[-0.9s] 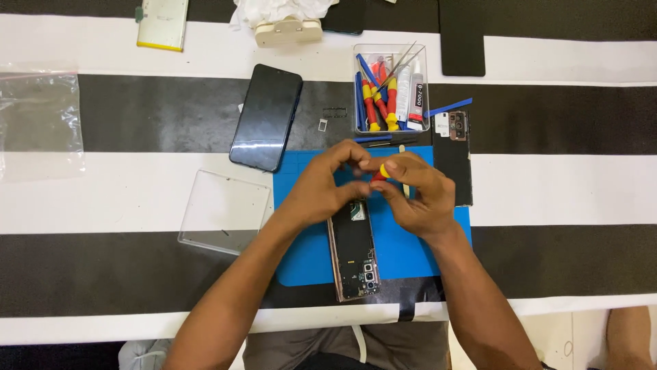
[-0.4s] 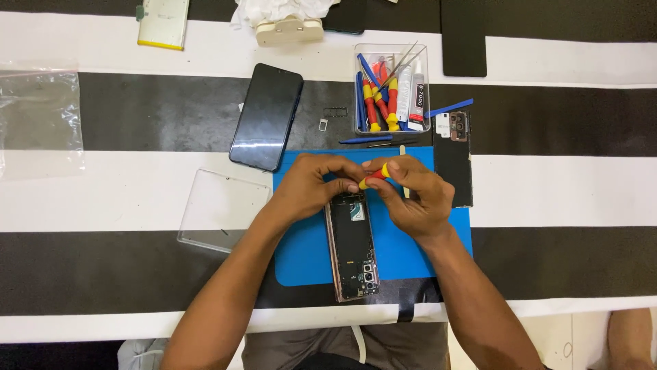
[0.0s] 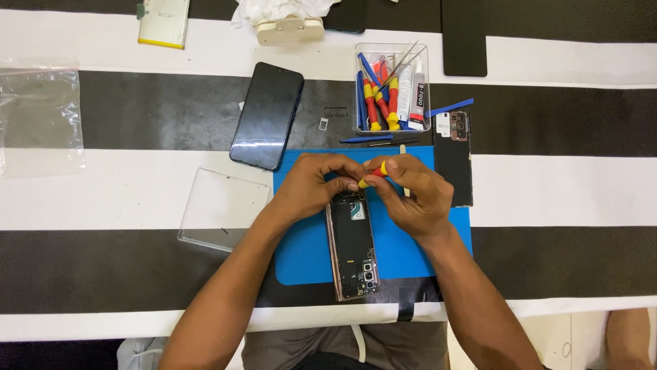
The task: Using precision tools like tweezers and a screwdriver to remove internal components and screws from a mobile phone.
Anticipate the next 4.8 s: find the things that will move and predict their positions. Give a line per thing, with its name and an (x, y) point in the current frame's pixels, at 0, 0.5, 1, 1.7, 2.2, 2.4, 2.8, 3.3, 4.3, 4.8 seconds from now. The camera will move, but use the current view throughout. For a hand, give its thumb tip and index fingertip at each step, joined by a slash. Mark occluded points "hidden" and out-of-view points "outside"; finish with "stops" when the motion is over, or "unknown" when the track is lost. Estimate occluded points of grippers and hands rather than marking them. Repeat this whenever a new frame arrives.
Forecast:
red and yellow precision screwdriver: (374, 176) (363, 182) (369, 174) (372, 173) (371, 174) (363, 181) (358, 188) (361, 186) (365, 170) (364, 173)
left hand: (362, 183)/(369, 179) (349, 180)/(355, 176) (359, 191)/(364, 177) (360, 185)/(364, 179) (359, 185)/(363, 180) (353, 187)/(367, 180) (367, 195)/(362, 180) (358, 185)/(357, 183) (363, 174)/(368, 161) (360, 183)/(367, 154)
right hand: (365, 177)/(382, 165) (360, 182)/(359, 175) (365, 175)/(374, 164) (368, 174)/(383, 162) (365, 177)/(378, 167) (355, 182)/(364, 174) (350, 194)/(353, 183) (349, 191)/(354, 182) (354, 172)/(362, 155) (354, 174)/(362, 161)

